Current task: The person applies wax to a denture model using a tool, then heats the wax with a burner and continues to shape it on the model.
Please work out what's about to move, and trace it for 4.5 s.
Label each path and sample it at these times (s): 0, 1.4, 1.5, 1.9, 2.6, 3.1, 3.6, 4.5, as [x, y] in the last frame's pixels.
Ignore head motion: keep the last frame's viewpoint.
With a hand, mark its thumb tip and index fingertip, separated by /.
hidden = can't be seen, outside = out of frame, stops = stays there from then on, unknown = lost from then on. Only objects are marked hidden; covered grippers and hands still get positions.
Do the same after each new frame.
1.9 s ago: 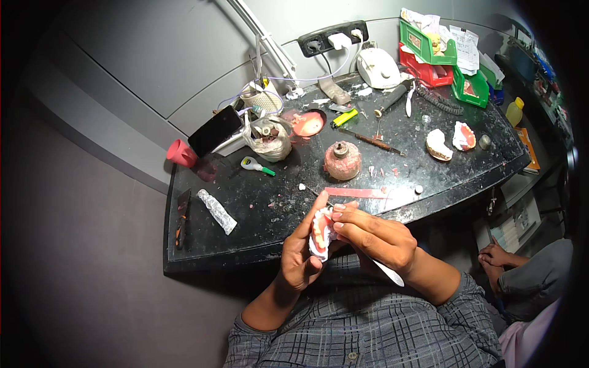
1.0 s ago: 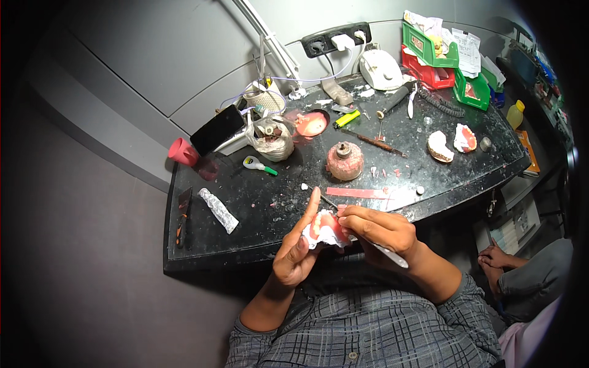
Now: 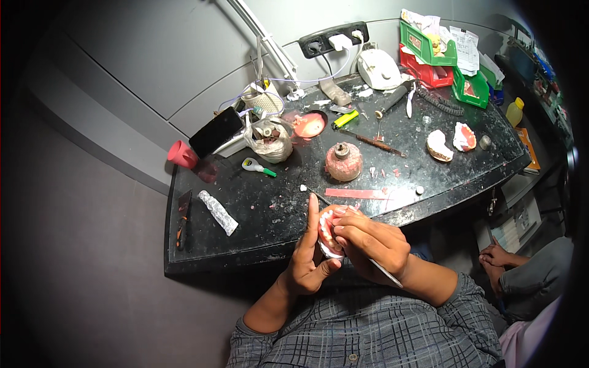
pink wax denture on white plaster model: [329, 232] [316, 236] [316, 237] [315, 238] [314, 237] [310, 229] [320, 231] [320, 234]
metal wax knife: [375, 263] [380, 223] [379, 225] [377, 228] [377, 223] [408, 192] [378, 240] [393, 235]
left hand: [342, 264]/[310, 200] [285, 239]/[315, 214] [284, 239]/[314, 218] [282, 240]/[311, 221] [279, 235]/[313, 222] [276, 222]/[313, 218] [282, 228]/[318, 218] [283, 224]/[320, 217]
right hand: [341, 239]/[344, 227] [350, 225]/[345, 221] [350, 225]/[344, 221] [347, 228]/[342, 223] [348, 226]/[343, 222] [385, 199]/[378, 202] [346, 230]/[346, 219] [360, 217]/[360, 208]

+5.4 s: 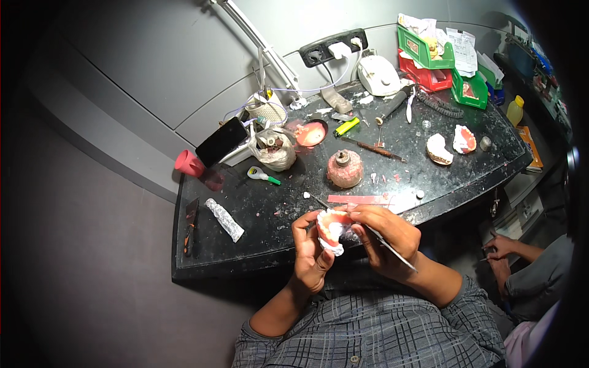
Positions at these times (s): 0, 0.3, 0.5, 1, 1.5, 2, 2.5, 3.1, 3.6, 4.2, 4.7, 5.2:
metal wax knife: [384, 243] [380, 261] [378, 266] [379, 264] [377, 262] [378, 259] [381, 262] [379, 267] [374, 273] [379, 263] stops
left hand: [330, 255]/[317, 210] [344, 267]/[320, 216] [344, 271]/[318, 218] [345, 272]/[320, 221] [338, 267]/[317, 216] [349, 264]/[324, 221] [350, 267]/[321, 225] [351, 269]/[323, 228] [351, 267]/[325, 226] [342, 268]/[319, 220] [340, 269]/[318, 218] [337, 268]/[317, 220]
right hand: [356, 226]/[357, 215] [350, 240]/[349, 226] [349, 244]/[347, 229] [351, 245]/[347, 229] [351, 242]/[347, 226] [353, 238]/[349, 223] [351, 240]/[352, 228] [347, 250]/[349, 231] [345, 254]/[349, 230] [350, 242]/[349, 228] stops

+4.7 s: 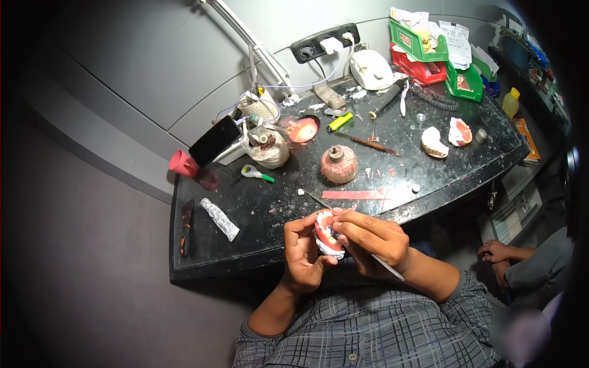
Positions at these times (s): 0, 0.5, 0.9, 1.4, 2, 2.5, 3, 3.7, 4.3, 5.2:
metal wax knife: [375, 258] [374, 257] [383, 246] [403, 228] [377, 263] [371, 266] [378, 244] [386, 248] [368, 275] [363, 271]
left hand: [336, 266]/[312, 215] [333, 265]/[311, 217] [330, 261]/[312, 213] [304, 254]/[307, 208] [328, 271]/[307, 218] [332, 270]/[308, 217] [344, 260]/[322, 226] [331, 272]/[302, 220] stops
right hand: [343, 236]/[343, 225] [342, 235]/[341, 224] [355, 223]/[355, 213] [368, 215]/[365, 204] [342, 244]/[340, 229] [344, 241]/[342, 225] [350, 229]/[347, 221] [354, 243]/[354, 215] [342, 263]/[335, 240] [342, 255]/[335, 233]

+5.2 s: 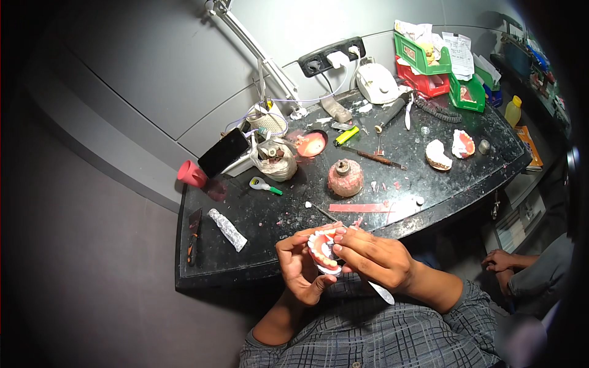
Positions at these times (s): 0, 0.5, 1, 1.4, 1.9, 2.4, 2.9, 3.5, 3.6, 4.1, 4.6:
pink wax denture on white plaster model: [325, 250] [330, 251] [323, 252] [322, 248] [323, 251] [322, 250] [320, 247] [311, 251] stops
metal wax knife: [368, 282] [391, 262] [412, 243] [386, 259] [374, 273] [372, 273] [387, 245] [376, 244] stops
left hand: [336, 284]/[306, 234] [345, 280]/[312, 239] [324, 287]/[305, 231] [323, 279]/[302, 230] [332, 283]/[304, 234] [329, 281]/[303, 232] [303, 260]/[311, 226] [277, 249]/[312, 230] stops
right hand: [348, 266]/[342, 245] [366, 245]/[364, 229] [391, 241]/[380, 224] [358, 254]/[359, 235] [345, 259]/[343, 242] [346, 257]/[345, 242] [356, 239]/[356, 227] [347, 253]/[341, 245] stops

